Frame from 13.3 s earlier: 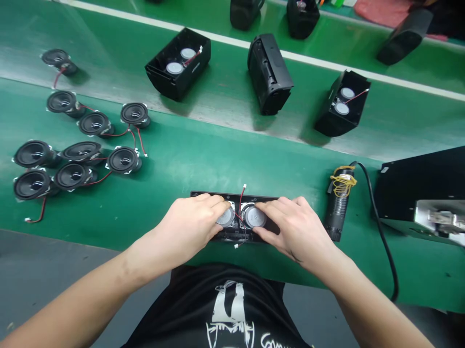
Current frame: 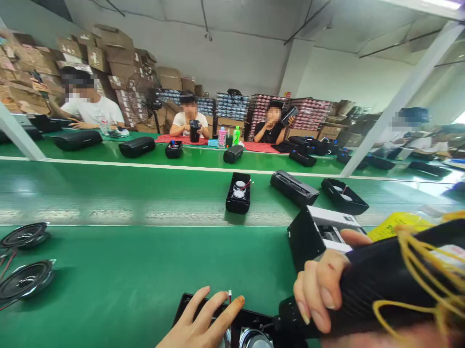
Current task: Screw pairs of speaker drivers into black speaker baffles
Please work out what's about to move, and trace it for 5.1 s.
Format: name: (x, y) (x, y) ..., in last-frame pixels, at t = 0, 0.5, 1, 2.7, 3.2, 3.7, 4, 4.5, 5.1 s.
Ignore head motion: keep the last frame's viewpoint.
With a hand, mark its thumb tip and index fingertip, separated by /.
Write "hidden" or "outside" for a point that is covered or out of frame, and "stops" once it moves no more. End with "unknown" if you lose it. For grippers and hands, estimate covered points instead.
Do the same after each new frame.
black electric screwdriver with yellow cord: (389, 285) (304, 261) (295, 259) outside outside (417, 272) (355, 265) (342, 258) (362, 261)
left hand: (224, 330)/(238, 306) (244, 344)/(241, 298) (244, 347)/(243, 302) unknown
right hand: outside/(345, 238) (333, 286)/(272, 242) (322, 288)/(266, 242) outside/(452, 248) outside/(437, 239) unknown

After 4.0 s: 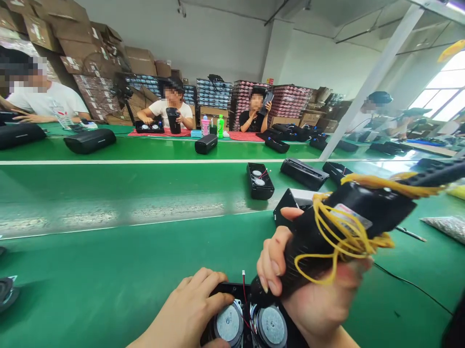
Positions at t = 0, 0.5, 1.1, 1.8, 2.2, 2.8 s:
black electric screwdriver with yellow cord: (331, 237) (319, 232) (337, 233) (366, 245) (356, 248) (295, 237)
left hand: (219, 347)/(232, 305) (232, 340)/(236, 302) (235, 302)/(236, 307) (252, 317)/(239, 309) (243, 340)/(235, 290) outside/(233, 305)
right hand: (386, 252)/(287, 215) (363, 249)/(282, 214) (384, 248)/(295, 212) outside/(334, 213) (408, 270)/(306, 220) (321, 250)/(259, 226)

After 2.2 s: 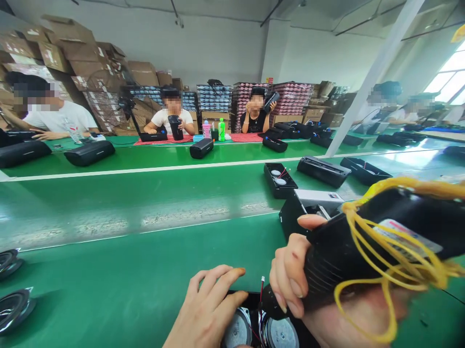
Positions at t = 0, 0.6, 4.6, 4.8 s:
black electric screwdriver with yellow cord: (363, 256) (298, 243) (363, 266) (289, 247)
left hand: outside/(242, 298) outside/(241, 313) outside/(231, 289) outside/(245, 340)
right hand: (426, 280)/(308, 225) (326, 257)/(260, 231) unknown

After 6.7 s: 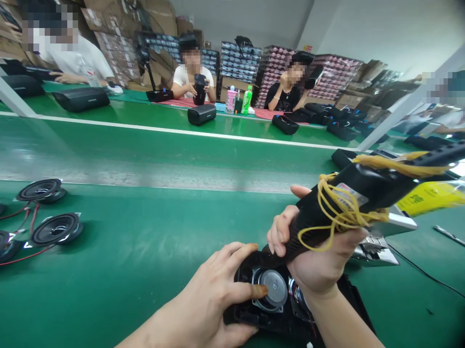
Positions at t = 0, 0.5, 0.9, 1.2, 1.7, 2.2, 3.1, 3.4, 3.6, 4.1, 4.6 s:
black electric screwdriver with yellow cord: (336, 211) (338, 210) (339, 211) (341, 211) (339, 212) (389, 229) outside outside outside outside outside
left hand: (245, 327)/(270, 294) (249, 328)/(272, 294) (252, 325)/(271, 294) (252, 327)/(273, 295) (249, 331)/(268, 293) (253, 278)/(255, 279) (276, 259)/(266, 254) (244, 271)/(251, 264) (246, 261)/(250, 266) (257, 261)/(255, 264) (248, 264)/(254, 265)
right hand: (379, 230)/(294, 190) (395, 224)/(302, 189) (405, 225)/(304, 189) (399, 220)/(302, 188) (404, 220)/(308, 186) outside/(371, 186) unknown

